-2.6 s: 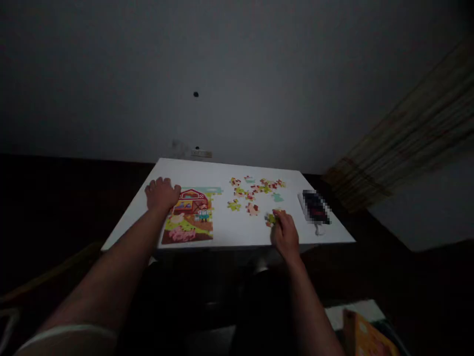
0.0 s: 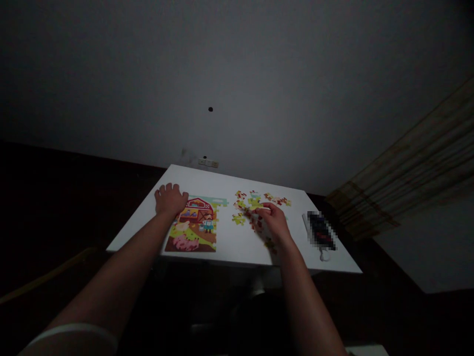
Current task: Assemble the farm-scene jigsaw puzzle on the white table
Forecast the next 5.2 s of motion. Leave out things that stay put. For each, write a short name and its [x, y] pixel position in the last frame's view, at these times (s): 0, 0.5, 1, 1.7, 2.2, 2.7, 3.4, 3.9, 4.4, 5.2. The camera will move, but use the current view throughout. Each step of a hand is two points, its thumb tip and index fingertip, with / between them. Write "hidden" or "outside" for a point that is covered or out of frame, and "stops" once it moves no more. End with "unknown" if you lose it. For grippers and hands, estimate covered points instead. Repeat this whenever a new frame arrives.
green puzzle piece with dark red tip: [245, 211] [243, 221] [247, 230] [241, 237] stops
right hand: [256, 209]/[259, 207] [247, 225]/[248, 217] [256, 232]/[254, 227] [249, 235]/[251, 236] [246, 235]/[248, 231] [246, 235]/[247, 232] [255, 238]/[256, 250] [254, 238]/[255, 251] [252, 233]/[250, 239] [241, 219]/[237, 212]

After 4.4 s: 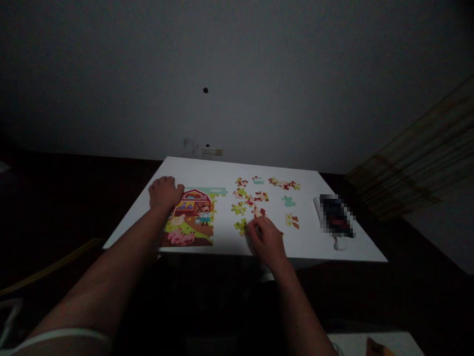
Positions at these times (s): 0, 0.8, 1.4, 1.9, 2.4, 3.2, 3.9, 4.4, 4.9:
lime green puzzle piece: [238, 209] [235, 208] [226, 197] [222, 200] [222, 200] [222, 201] stops
right hand: [251, 224]/[250, 230] [241, 209]/[236, 202] [229, 197]/[228, 191] [226, 198]/[226, 194] [225, 196]/[220, 194] [224, 209]/[225, 201] [222, 209]/[220, 199] [224, 208]/[225, 200] [234, 208]/[224, 193]

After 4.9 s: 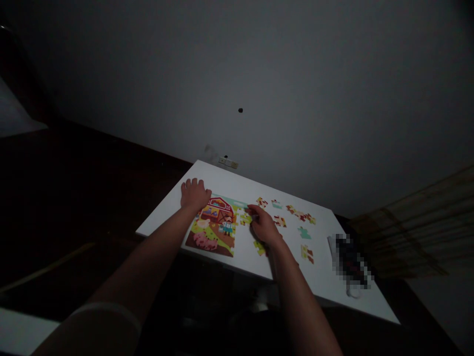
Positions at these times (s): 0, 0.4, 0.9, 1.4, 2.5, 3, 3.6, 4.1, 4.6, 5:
right hand: [254, 224]/[247, 207] [246, 224]/[245, 217] [246, 220]/[243, 210] [244, 217]/[239, 214] [277, 230]/[271, 223] unknown

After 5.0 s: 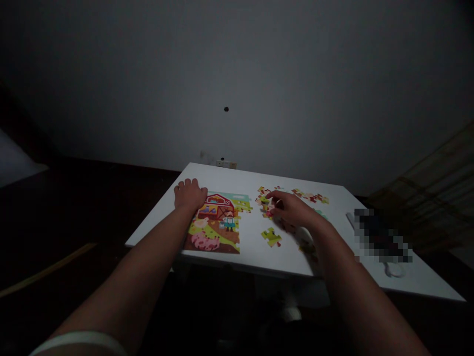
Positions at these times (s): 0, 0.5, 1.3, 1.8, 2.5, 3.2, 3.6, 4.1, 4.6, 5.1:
red, pink and green puzzle piece: [268, 211] [243, 216] stops
right hand: [268, 209]/[262, 200] [246, 217]/[241, 216] [244, 218]/[239, 215] [269, 189]/[266, 198] [322, 241]/[315, 239] [307, 241]/[303, 237] [307, 240]/[301, 236] [314, 245]/[306, 233] [335, 252]/[323, 245] [337, 252]/[326, 250]

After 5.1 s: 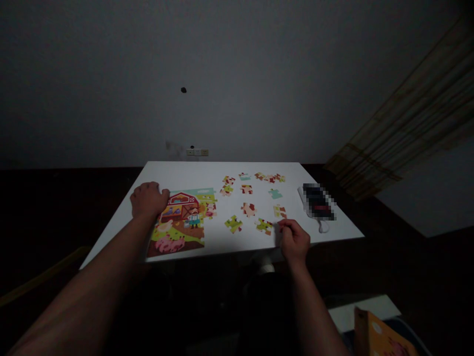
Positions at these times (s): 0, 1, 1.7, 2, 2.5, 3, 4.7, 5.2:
red and pink puzzle piece: [270, 178] [270, 178] [270, 178] [270, 178] [270, 178] [270, 178] [272, 179] [247, 195]
right hand: [284, 227]/[278, 226] [274, 226]/[268, 225] [273, 227]/[268, 226] [273, 227]/[267, 226] [272, 227]/[266, 226] [272, 227]/[266, 226] [271, 184]/[269, 178] [250, 188]/[249, 182]

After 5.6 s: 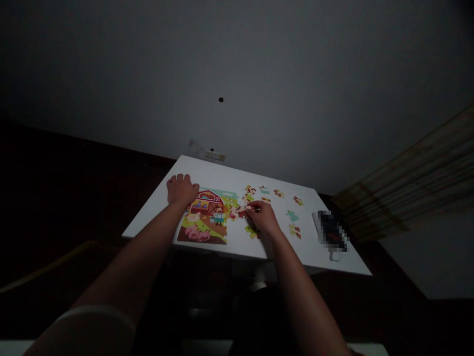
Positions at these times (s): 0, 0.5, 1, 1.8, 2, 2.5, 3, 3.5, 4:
red and pink puzzle piece: [243, 213] [240, 214] [240, 215] [249, 211] [256, 211] [245, 214] [239, 213] stops
right hand: [247, 209]/[246, 206] [247, 213]/[246, 213] [246, 213]/[246, 213] [248, 211]/[253, 209] [254, 209]/[256, 203] [249, 212]/[253, 209] [246, 210]/[249, 213] stops

